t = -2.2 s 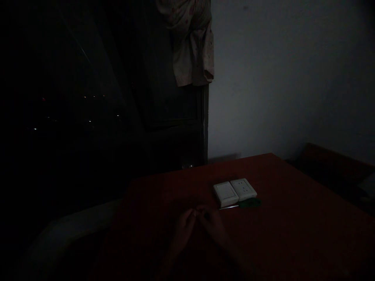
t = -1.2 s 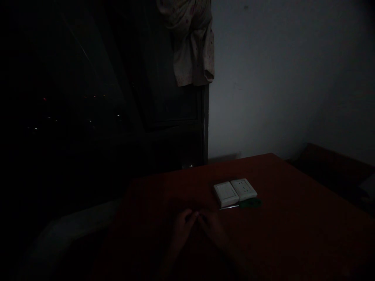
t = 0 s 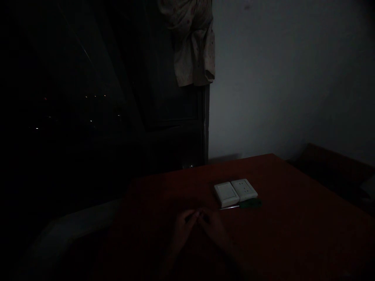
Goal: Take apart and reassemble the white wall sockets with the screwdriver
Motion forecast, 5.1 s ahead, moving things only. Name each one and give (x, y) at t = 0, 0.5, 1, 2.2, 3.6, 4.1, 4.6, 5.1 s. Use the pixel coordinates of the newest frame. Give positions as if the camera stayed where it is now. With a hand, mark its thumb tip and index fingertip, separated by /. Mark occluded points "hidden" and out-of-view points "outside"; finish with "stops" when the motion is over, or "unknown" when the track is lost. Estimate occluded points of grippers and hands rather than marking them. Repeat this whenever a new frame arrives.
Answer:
right hand: (198, 216)/(192, 214) (198, 216)/(193, 216) (199, 212)/(195, 211) (198, 213)/(195, 216) (198, 212)/(196, 217) (198, 214)/(194, 217) (199, 216)/(194, 214) (221, 213)/(215, 208)

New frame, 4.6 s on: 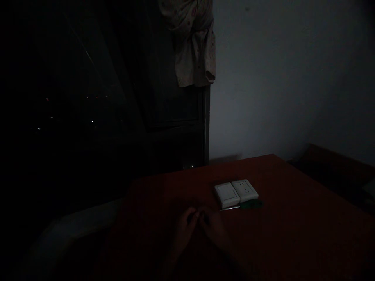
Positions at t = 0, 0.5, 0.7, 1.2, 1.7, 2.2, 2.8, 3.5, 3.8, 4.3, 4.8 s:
green-handled screwdriver: (242, 205) (242, 205) (242, 205) (242, 206) (261, 190) (259, 183) (239, 190) (227, 216) (231, 253) (228, 255) (224, 257)
white wall switch body: (227, 195) (227, 195) (227, 195) (227, 195) (227, 195) (228, 194) (210, 204) (194, 218) stops
white wall socket: (245, 190) (245, 190) (245, 190) (245, 190) (245, 190) (245, 190) (226, 199) (212, 208) stops
white square cover frame: (227, 193) (227, 193) (227, 193) (227, 193) (227, 193) (228, 192) (210, 202) (193, 216) stops
left hand: (197, 213)/(199, 213) (198, 215)/(199, 213) (199, 218)/(201, 218) (196, 218)/(198, 222) (201, 216)/(204, 217) (228, 196)/(224, 182) (214, 213)/(210, 193) (195, 231)/(192, 205) stops
right hand: (200, 216)/(194, 215) (222, 214)/(216, 209) (246, 213)/(238, 204) (251, 210)/(242, 203) (265, 199)/(262, 194) (255, 187)/(255, 193) (236, 196)/(237, 202) (230, 224)/(228, 214) (241, 271)/(232, 249) (237, 276)/(227, 248) (230, 273)/(221, 247)

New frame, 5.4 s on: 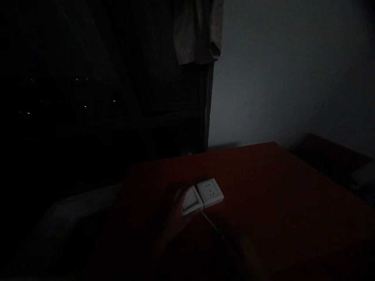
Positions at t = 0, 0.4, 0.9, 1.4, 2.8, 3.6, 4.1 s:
green-handled screwdriver: (219, 232) (218, 227) (218, 228) (221, 226) (226, 201) (226, 223) (227, 224)
white wall switch body: (191, 203) (190, 205) (189, 203) (190, 204) (193, 218) stops
white square cover frame: (190, 200) (186, 197) (169, 183) (172, 181) stops
white switch rocker plate: (194, 197) (193, 201) (191, 199) (193, 198) (196, 214) (181, 191) (176, 180)
white switch rocker plate: (187, 201) (185, 205) (184, 202) (186, 199) (187, 217) stops
left hand: (194, 211)/(190, 188) (186, 201)/(183, 183) (174, 191)/(176, 175) (192, 201)/(190, 187) (198, 226)/(195, 202) (183, 196)/(179, 184) (180, 186)/(177, 177)
right hand: (221, 234)/(215, 222) (221, 231)/(217, 224) (221, 230)/(216, 220) (224, 229)/(220, 222) (229, 203)/(229, 211) (232, 225)/(224, 226) (232, 228)/(221, 224)

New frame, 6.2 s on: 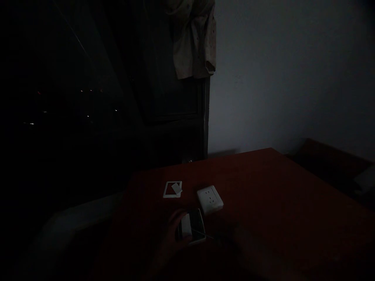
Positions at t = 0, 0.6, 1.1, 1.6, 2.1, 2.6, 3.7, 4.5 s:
green-handled screwdriver: (218, 238) (222, 239) (226, 228) (221, 208) (213, 207) (204, 202) stops
white switch rocker plate: (186, 226) (171, 190) stops
left hand: (187, 238)/(188, 213) (172, 197)/(174, 183) (193, 242)/(190, 213) (198, 241)/(192, 211) stops
right hand: (223, 242)/(210, 236) (228, 242)/(218, 237) (235, 238)/(221, 223) (225, 203)/(224, 197) (216, 202)/(216, 198) (197, 200)/(199, 192) (199, 194)/(200, 190) (200, 192)/(206, 187)

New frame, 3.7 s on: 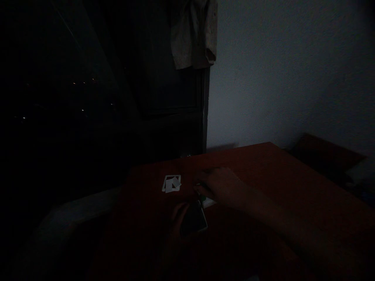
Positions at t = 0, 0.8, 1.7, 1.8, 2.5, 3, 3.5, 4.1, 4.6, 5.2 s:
right hand: (198, 187)/(199, 183) (199, 185)/(205, 180) (201, 190)/(199, 183) (206, 200)/(192, 181) (202, 190)/(201, 183) (206, 202)/(194, 183) (204, 204)/(194, 181) (202, 192)/(206, 187) (206, 196)/(199, 183) (203, 198)/(200, 181)

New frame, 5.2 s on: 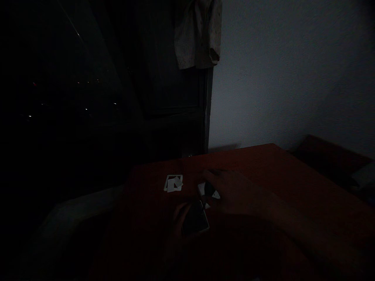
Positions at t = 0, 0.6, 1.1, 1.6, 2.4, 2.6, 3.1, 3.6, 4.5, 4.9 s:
green-handled screwdriver: (206, 196) (207, 196) (210, 197) (233, 197) (233, 209) (233, 210) (232, 210) (227, 202) (205, 201) (193, 205)
left hand: (198, 231)/(193, 205) (198, 230)/(192, 205) (197, 231)/(192, 205) (198, 215)/(202, 212) (201, 213)/(203, 213) (200, 215)/(204, 215) (182, 207)/(186, 208) (150, 215)/(155, 212) (189, 236)/(183, 207) (193, 234)/(186, 207)
right hand: (205, 198)/(202, 181) (210, 193)/(203, 183) (218, 196)/(203, 190) (247, 198)/(237, 187) (249, 208)/(239, 201) (248, 208)/(239, 202) (248, 209)/(239, 201) (240, 199)/(234, 192) (208, 203)/(202, 199) (190, 208)/(191, 197)

